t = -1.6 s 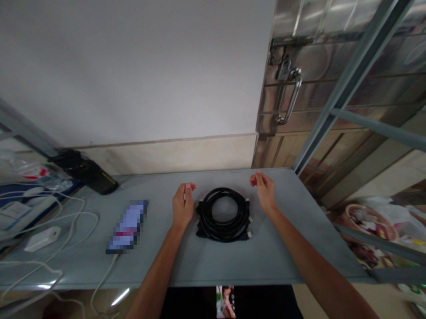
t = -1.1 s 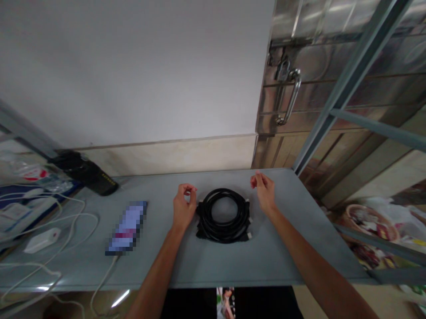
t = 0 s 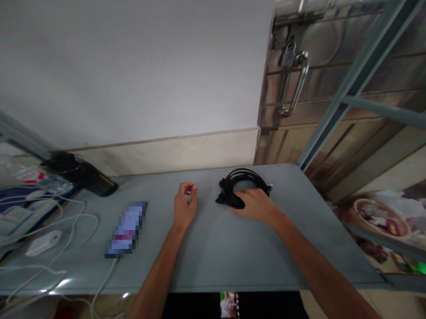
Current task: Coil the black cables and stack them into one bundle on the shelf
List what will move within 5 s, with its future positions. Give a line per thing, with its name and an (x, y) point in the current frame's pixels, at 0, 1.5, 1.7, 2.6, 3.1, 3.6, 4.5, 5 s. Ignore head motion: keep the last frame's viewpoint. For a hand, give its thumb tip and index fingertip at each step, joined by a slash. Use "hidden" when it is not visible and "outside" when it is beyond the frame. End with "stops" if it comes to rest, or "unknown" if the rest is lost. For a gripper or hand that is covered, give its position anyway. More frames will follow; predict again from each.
black cable: hidden (246, 88) (242, 103) (230, 153) (275, 147) (282, 157) (191, 184) (191, 187)
left hand: (196, 187)/(194, 186) (195, 190)/(195, 187) (178, 187)/(192, 186) (168, 186)/(171, 186) (166, 186)/(168, 185) (172, 184)/(175, 184) (176, 180)/(182, 186) (179, 181)/(184, 186)
right hand: (231, 208)/(236, 199) (272, 65)/(250, 96) unknown

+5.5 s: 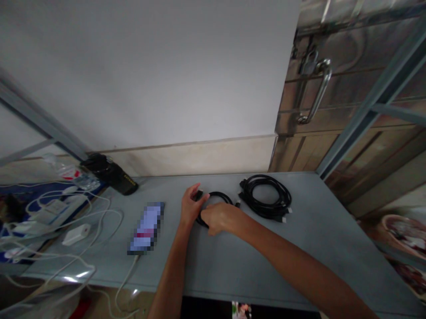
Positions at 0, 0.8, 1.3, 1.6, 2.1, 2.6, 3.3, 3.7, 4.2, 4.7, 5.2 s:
black cable: (216, 204) (226, 214) stops
black cable: hidden hidden hidden hidden (265, 165) (271, 144) (218, 180) (217, 180) (219, 185) (218, 185) (216, 189)
left hand: (210, 195)/(201, 185) (207, 194)/(205, 190) (195, 185)/(194, 185) (195, 186)/(195, 186) (196, 187)/(196, 187) (202, 189)/(203, 192) (196, 185)/(204, 188) (198, 186)/(206, 182) (206, 190)/(211, 182) (203, 188)/(209, 181) (203, 188)/(207, 185)
right hand: (210, 233)/(210, 225) (253, 217)/(251, 201) unknown

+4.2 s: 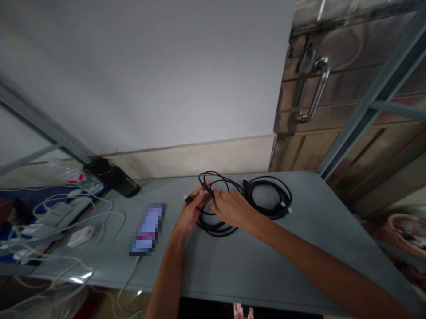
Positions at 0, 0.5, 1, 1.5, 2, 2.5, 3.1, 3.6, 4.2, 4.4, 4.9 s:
black cable: (218, 186) (217, 186) (215, 190) (224, 173) (275, 160) (277, 169) (210, 195) (216, 198) (218, 202) (219, 203) (213, 200)
left hand: (205, 192)/(210, 183) (202, 189)/(208, 182) (202, 190)/(207, 186) (193, 186)/(199, 185) (169, 192)/(173, 184) (181, 190)/(184, 184) (191, 186)/(195, 184) unknown
right hand: (214, 202)/(216, 200) (219, 189)/(212, 175) (217, 190)/(216, 187) (266, 127)/(261, 135) outside/(425, 97) (420, 88)/(422, 85) (217, 203)/(213, 204) (205, 231)/(209, 215) (203, 240)/(208, 220) (208, 231)/(208, 224) (216, 230)/(215, 215)

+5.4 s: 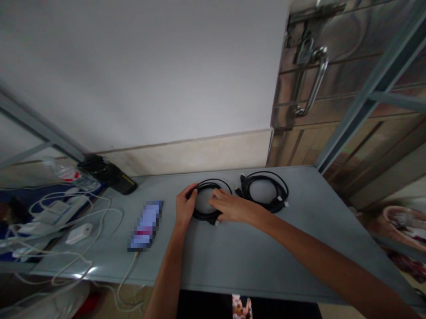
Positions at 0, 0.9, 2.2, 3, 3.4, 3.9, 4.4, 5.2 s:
black cable: (264, 191) (264, 190) (286, 119) (312, 108) (289, 122) (255, 179) (249, 167) (257, 150)
left hand: (197, 189)/(199, 184) (184, 184)/(186, 183) (187, 184)/(189, 184) (262, 253)/(257, 222) (279, 263)/(279, 242) (197, 222)/(196, 216) (176, 197)/(180, 187) (173, 200)/(174, 192)
right hand: (219, 221)/(212, 208) (256, 203)/(254, 199) (312, 96)/(299, 111) (412, 72)/(373, 93) (357, 72)/(323, 96) (263, 132)/(265, 142) (275, 123)/(282, 134) (337, 89)/(328, 85)

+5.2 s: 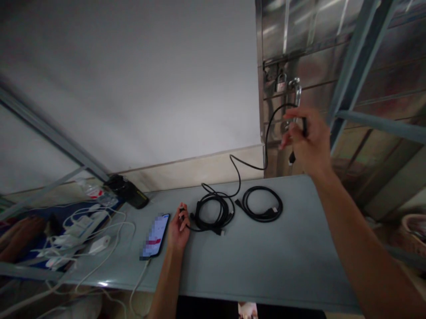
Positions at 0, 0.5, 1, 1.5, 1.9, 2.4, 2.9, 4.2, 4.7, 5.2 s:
black cable: (246, 165) (277, 167) (207, 186) (212, 207) (213, 207) (213, 207) (210, 208) (212, 204) stops
black cable: (262, 204) (262, 204) (262, 204) (262, 204) (262, 204) (262, 204) (262, 204) (258, 199) (258, 201) (256, 197)
right hand: (289, 121)/(286, 117) outside/(341, 107) (214, 197)/(205, 204) (209, 233)/(201, 223) (212, 232)/(210, 222) (213, 231)/(210, 220) (228, 214)/(226, 205) (252, 207)/(252, 206) (257, 214)/(255, 215) (249, 199)/(251, 197)

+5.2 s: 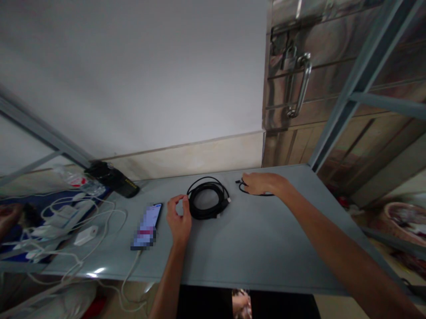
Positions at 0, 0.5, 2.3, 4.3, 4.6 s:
black cable: (254, 186) (252, 165) (303, 159) (232, 183) (213, 180)
left hand: (186, 199)/(185, 197) (225, 198)/(228, 200) (209, 186)/(219, 172) (216, 184)/(223, 182) (206, 183)/(209, 177)
right hand: (246, 189)/(248, 187) (246, 160)/(249, 157) unknown

